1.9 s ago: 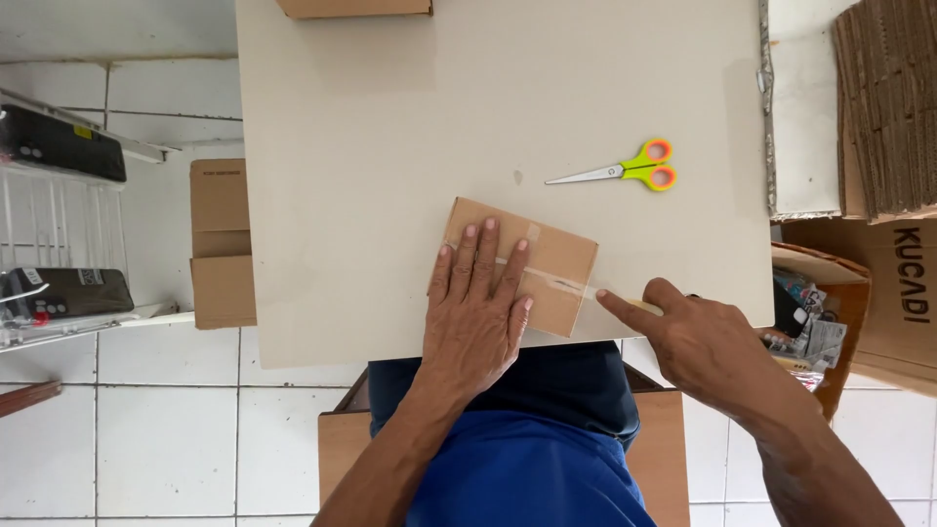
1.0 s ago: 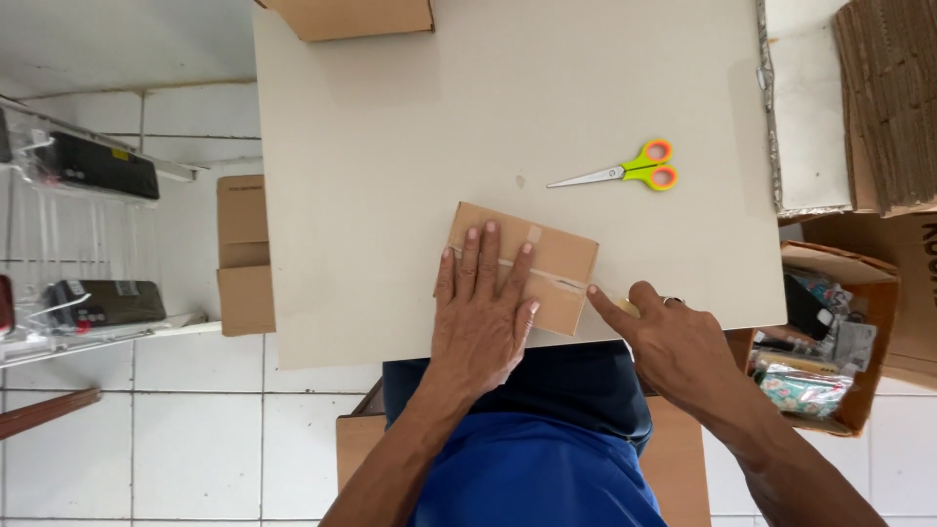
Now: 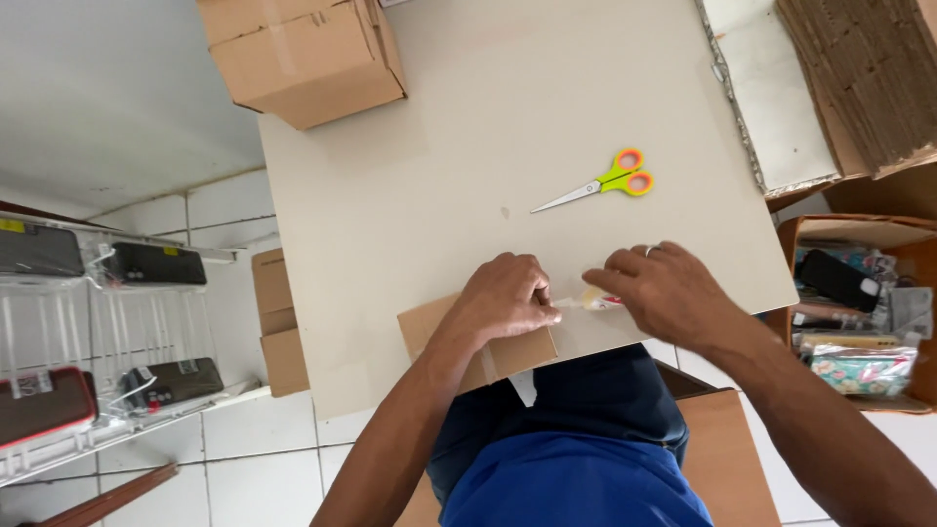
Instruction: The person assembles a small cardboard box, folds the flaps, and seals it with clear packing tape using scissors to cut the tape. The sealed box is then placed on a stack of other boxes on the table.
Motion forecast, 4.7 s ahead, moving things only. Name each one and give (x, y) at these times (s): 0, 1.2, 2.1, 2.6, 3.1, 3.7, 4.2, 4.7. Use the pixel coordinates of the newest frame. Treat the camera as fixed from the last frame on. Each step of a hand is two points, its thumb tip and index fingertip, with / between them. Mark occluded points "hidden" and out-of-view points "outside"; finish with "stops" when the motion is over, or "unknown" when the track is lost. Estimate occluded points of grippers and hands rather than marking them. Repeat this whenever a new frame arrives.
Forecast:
small taped cardboard box: (477, 340) (529, 385) (548, 369) stops
clear tape roll: (603, 297) (551, 242) stops
yellow and orange scissors: (600, 184) (600, 184) (600, 184) (631, 179) (660, 194) (639, 290) (615, 289) (645, 197)
left hand: (552, 318)/(547, 314) (555, 305)/(547, 314) (552, 290)/(550, 289) (543, 295)/(549, 284) (540, 315)/(545, 294) (544, 314)/(547, 286) (550, 317)/(542, 282) (551, 318)/(540, 275)
right hand: (619, 284)/(596, 280) (563, 217)/(538, 200) (594, 180)/(584, 152) (671, 201)/(651, 189) (700, 218)/(668, 199) (680, 302)/(646, 298) (659, 302)/(629, 290) (673, 224)/(671, 209)

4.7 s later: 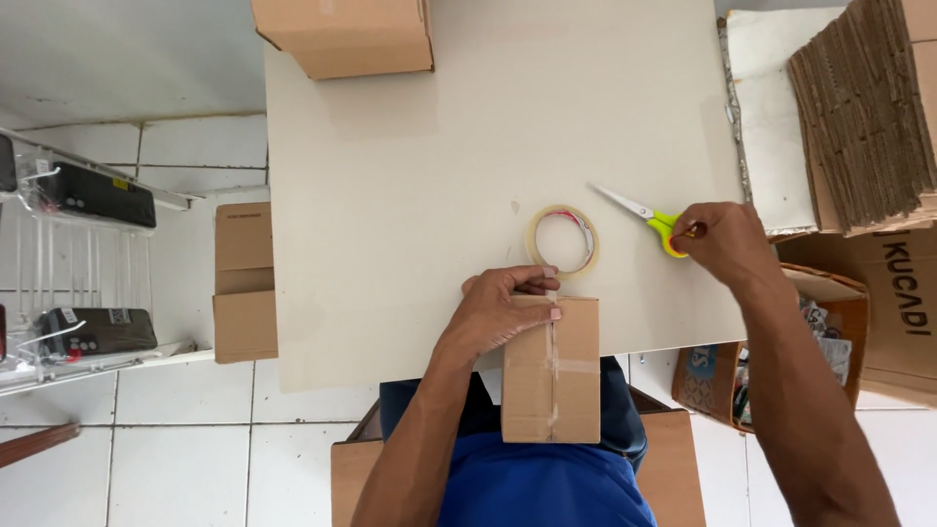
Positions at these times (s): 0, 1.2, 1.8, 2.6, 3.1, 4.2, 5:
small taped cardboard box: (552, 369) (550, 375) (554, 368) (595, 269) (579, 211) (618, 187) (415, 247)
clear tape roll: (562, 242) (555, 237) (536, 225) (475, 256) (469, 263) (483, 214) (483, 214)
yellow and orange scissors: (651, 218) (656, 190) stops
left hand: (565, 318)/(555, 274) (567, 354)/(546, 260) (558, 340)/(529, 246) (461, 312)/(461, 298) (451, 323)/(451, 309) (602, 159)/(544, 134) (359, 250)/(376, 198)
right hand: (672, 249)/(672, 234) (555, 306)/(562, 275) (607, 357)/(593, 356) (607, 307)/(647, 256) (478, 301)/(469, 300) (594, 248)/(657, 209) (505, 259)/(519, 202)

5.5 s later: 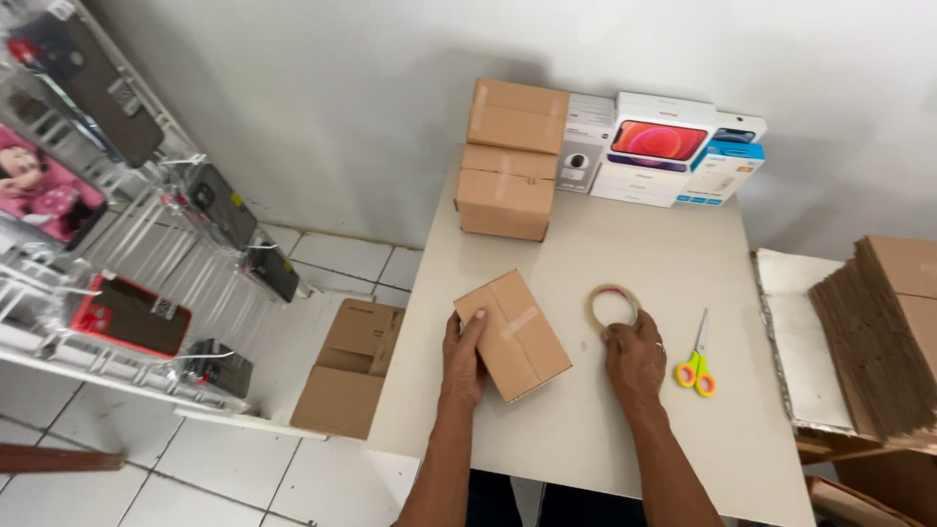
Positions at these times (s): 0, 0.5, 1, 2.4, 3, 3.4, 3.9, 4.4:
small taped cardboard box: (512, 335) (555, 346) (560, 338) (542, 337) (529, 357) (525, 350) (527, 342) (529, 342)
left hand: (486, 304)/(467, 306) (543, 321)/(513, 305) (539, 316)/(522, 299) (480, 320)/(484, 312) (496, 345)/(476, 326) (486, 354)/(466, 332) (497, 346)/(479, 328) (499, 345)/(481, 330)
right hand: (606, 333)/(610, 328) (564, 358)/(586, 332) (580, 350)/(614, 318) (609, 337)/(592, 306) (570, 378)/(583, 351) (548, 395)/(578, 351) (551, 391)/(583, 349) (555, 392)/(585, 350)

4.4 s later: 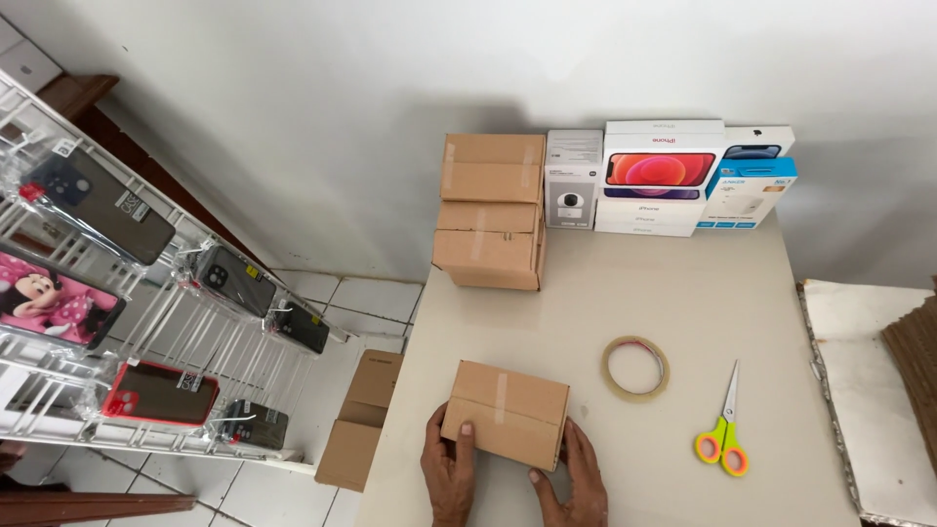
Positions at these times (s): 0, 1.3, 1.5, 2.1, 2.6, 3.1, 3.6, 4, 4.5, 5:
small taped cardboard box: (507, 414) (473, 161) (489, 154) (492, 143) (489, 138) (490, 136) (488, 127) (488, 126) (482, 132) (482, 132)
left hand: (464, 425)/(453, 403) (421, 166)/(404, 156) (438, 147)/(423, 143) (434, 133)/(422, 137) (446, 133)/(429, 123) (450, 139)/(432, 121) (474, 135)/(462, 115) (479, 139)/(461, 116) (441, 274)/(398, 256) (432, 315)/(401, 301)
right hand: (536, 472)/(570, 423) (480, 196)/(493, 158) (501, 170)/(510, 145) (517, 149)/(513, 136) (505, 167)/(515, 130) (482, 262)/(480, 229) (479, 262)/(481, 217) (477, 263)/(485, 219) (482, 262)/(490, 215) (491, 293)/(519, 238)

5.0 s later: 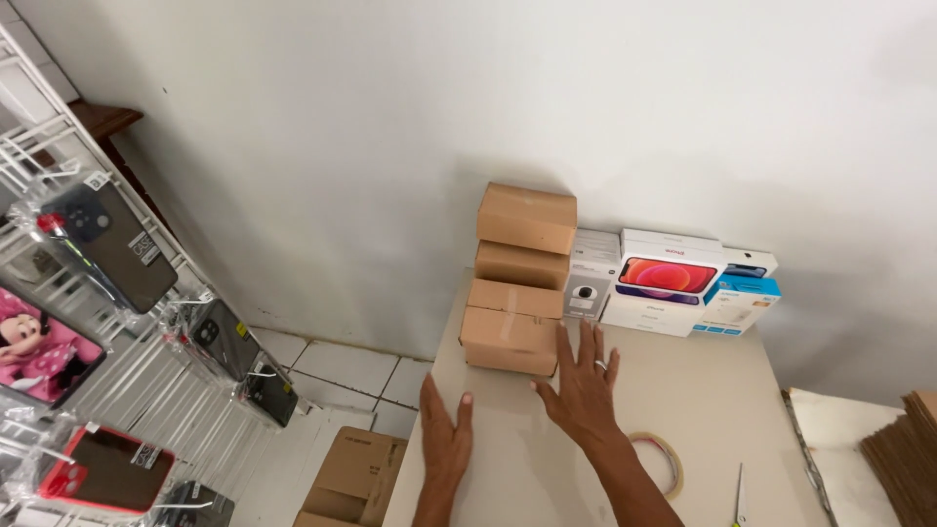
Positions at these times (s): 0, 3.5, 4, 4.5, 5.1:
clear tape roll: (654, 465) (654, 465) (651, 468) (656, 480) (679, 516)
right hand: (529, 377)/(560, 324) outside outside/(652, 492) outside/(675, 525) outside

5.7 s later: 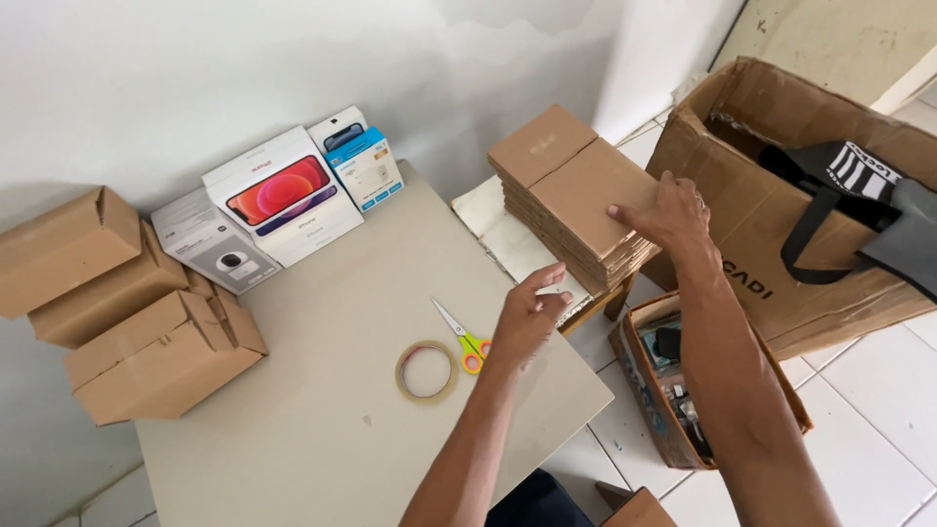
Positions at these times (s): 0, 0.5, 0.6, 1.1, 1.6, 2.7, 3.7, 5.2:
unassembled cardboard box: (578, 179) (575, 178) (577, 173) (504, 218) (297, 428) outside outside (367, 518)
left hand: (568, 297)/(562, 265) (604, 272)/(564, 236) (594, 269)/(558, 237) (399, 293)/(443, 260) (207, 503)/(223, 455) outside outside (230, 520)/(306, 466)
right hand: (613, 213)/(662, 175) (640, 191)/(655, 170) (646, 179)/(655, 168) (584, 275)/(585, 279) (413, 449)/(413, 446) (355, 491)/(333, 453) (336, 504)/(317, 485) (384, 484)/(369, 456)

